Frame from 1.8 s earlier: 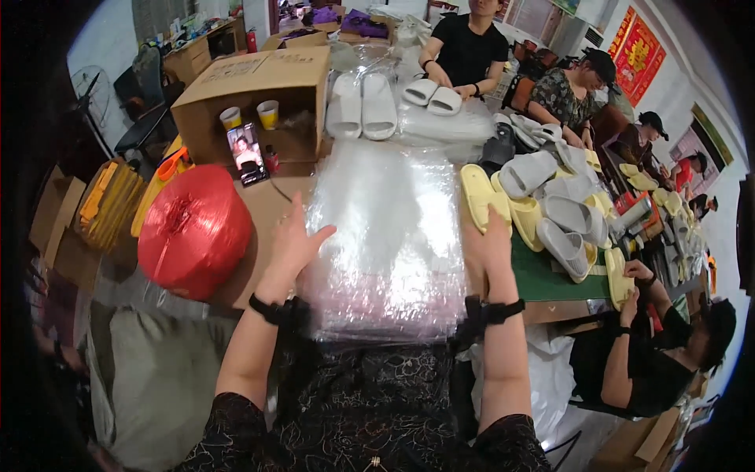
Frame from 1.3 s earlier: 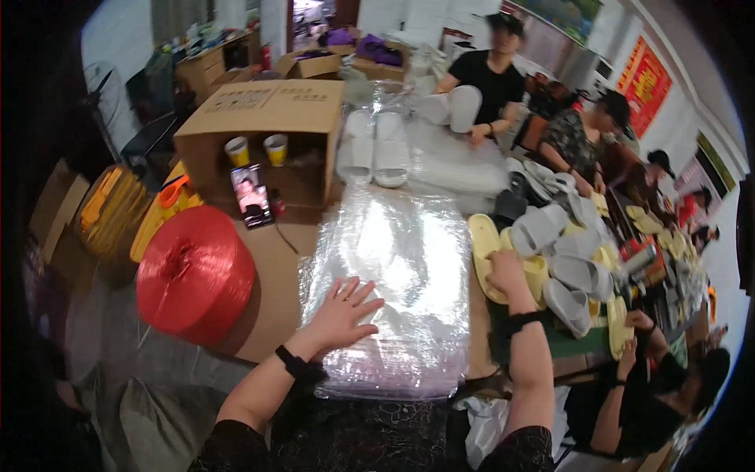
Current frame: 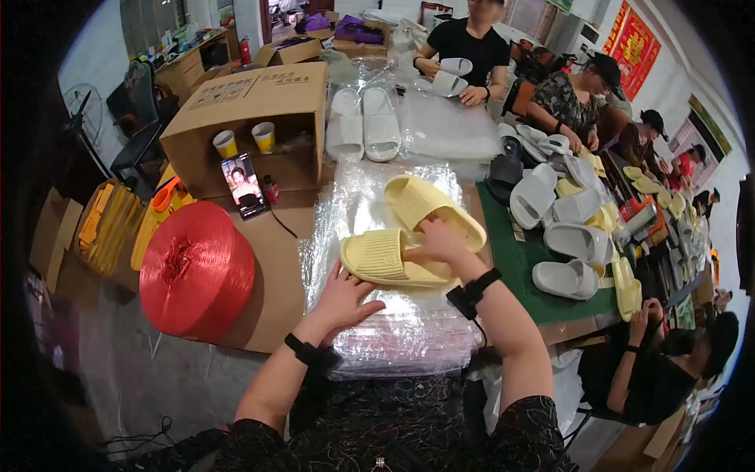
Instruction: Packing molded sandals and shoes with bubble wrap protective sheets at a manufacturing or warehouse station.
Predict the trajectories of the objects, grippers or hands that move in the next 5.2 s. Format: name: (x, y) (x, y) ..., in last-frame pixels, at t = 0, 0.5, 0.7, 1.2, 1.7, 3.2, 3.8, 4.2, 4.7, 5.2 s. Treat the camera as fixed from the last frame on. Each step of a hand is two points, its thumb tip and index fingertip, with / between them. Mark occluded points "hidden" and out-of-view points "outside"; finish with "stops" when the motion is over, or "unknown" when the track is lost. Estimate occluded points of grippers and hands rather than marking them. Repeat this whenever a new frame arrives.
yellow slide sandal: (389, 260) (401, 194) (396, 195) (374, 247) (364, 245) stops
yellow slide sandal: (434, 212) (470, 176) (467, 213) (436, 260) (425, 263) stops
left hand: (382, 306)/(380, 280) (374, 305)/(375, 275) (371, 305)/(371, 276) (357, 299)/(362, 275) unknown
right hand: (407, 255)/(420, 226) (433, 194)/(444, 187) (428, 191)/(429, 202) (404, 275)/(424, 254) (545, 376)/(566, 370) (464, 403)/(508, 392) (465, 398)/(510, 390) (466, 395)/(509, 388) (467, 387)/(509, 380) (466, 387)/(508, 379)

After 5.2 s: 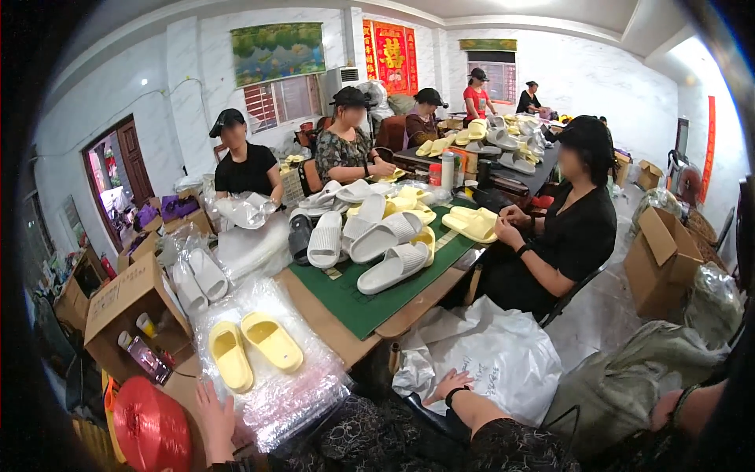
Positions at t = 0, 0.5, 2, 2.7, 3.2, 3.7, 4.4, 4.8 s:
left hand: (231, 402)/(209, 384) (237, 413)/(222, 399) (237, 404)/(227, 394) (230, 410)/(223, 400) (233, 412)/(219, 400) (244, 413)/(230, 403) (243, 406)/(229, 396) (245, 406)/(228, 397)
right hand: (424, 404)/(455, 370) (430, 403)/(462, 366) (435, 395)/(460, 359) (426, 400)/(459, 368) (424, 402)/(456, 367) (428, 376)/(432, 354) (408, 313)/(421, 285) (432, 350)/(446, 319)

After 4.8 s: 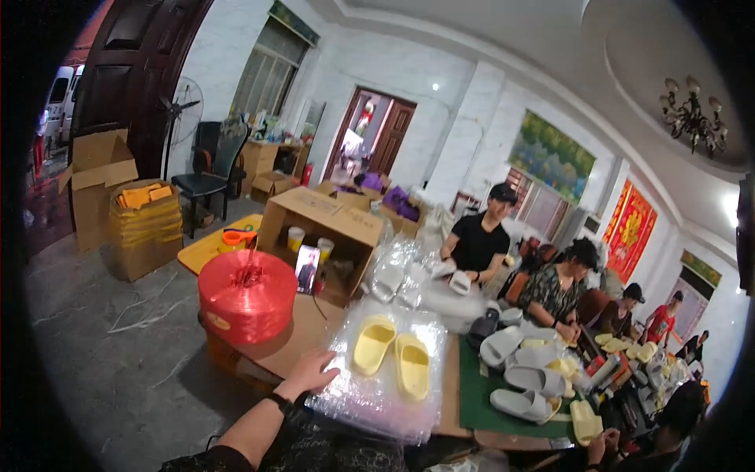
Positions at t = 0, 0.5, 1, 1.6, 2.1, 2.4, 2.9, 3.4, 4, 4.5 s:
yellow slide sandal: (373, 345) (373, 345) (373, 345) (373, 345) (373, 345) (373, 345) (399, 354) (453, 384) (391, 432) (420, 441)
yellow slide sandal: (412, 366) (412, 366) (412, 366) (412, 366) (412, 366) (412, 359) (431, 367) (471, 372) (436, 423) (462, 437)
left hand: (337, 372)/(333, 354) (338, 372)/(334, 353) (337, 370)/(333, 351) (336, 372)/(333, 353) (334, 370)/(333, 351) (338, 378)/(348, 371) (334, 380)/(343, 373) (354, 405)/(362, 384) (385, 378)/(386, 374) (365, 403)/(374, 390)
right hand: outside/(496, 468) outside outside outside (503, 417)/(513, 409) (384, 363)/(406, 364) (411, 353)/(417, 358) (465, 378)/(460, 388) (415, 447)/(420, 435) (439, 449)/(446, 453)

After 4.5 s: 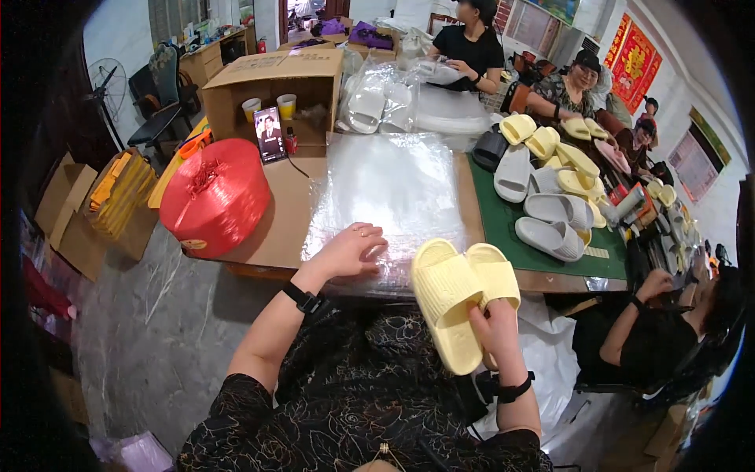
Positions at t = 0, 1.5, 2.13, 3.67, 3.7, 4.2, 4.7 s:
yellow slide sandal: (446, 304) (378, 200) (364, 194) (365, 222) (365, 216) (364, 200) (364, 200)
yellow slide sandal: (494, 289) (425, 210) (404, 202) (406, 235) (404, 228) (404, 214) (404, 214)
clear plastic bag: (387, 203) (383, 204) (383, 205) (386, 231) (384, 225) (385, 214) (382, 218)
left hand: (378, 264)/(383, 244) (396, 265)/(414, 255) (305, 215)/(301, 206) (344, 252)/(354, 217) (345, 249)/(355, 214) (331, 243)/(315, 243) (312, 239)/(307, 238)
right hand: (471, 306)/(480, 309) (405, 221)/(410, 218) (389, 267)/(392, 252) (416, 247)/(424, 223) (416, 242)/(425, 218) (440, 253)/(452, 252) (442, 257)/(451, 258)

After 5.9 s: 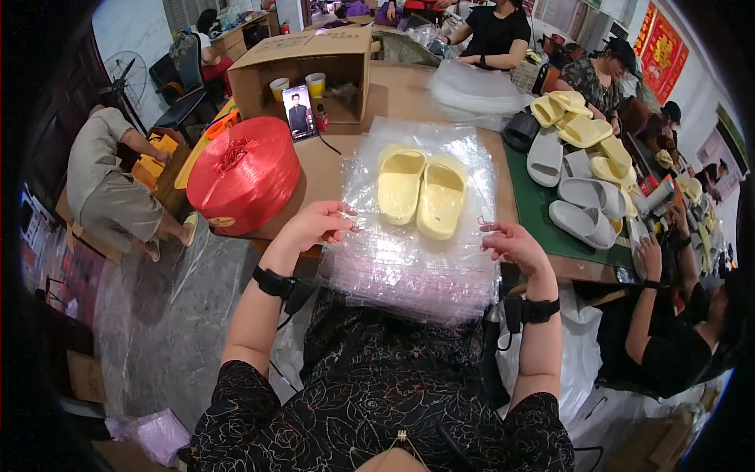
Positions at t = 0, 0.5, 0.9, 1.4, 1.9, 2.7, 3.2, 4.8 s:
left hand: (349, 221)/(355, 215) (362, 210)/(370, 207) (355, 215)/(358, 204) (342, 239)/(351, 241) (398, 238)/(406, 210) (400, 244)/(402, 212) unknown
right hand: (485, 238)/(480, 229) (504, 215)/(496, 217) (500, 224)/(495, 219) (477, 243)/(491, 244) (438, 239)/(457, 208) (436, 242)/(454, 213) unknown

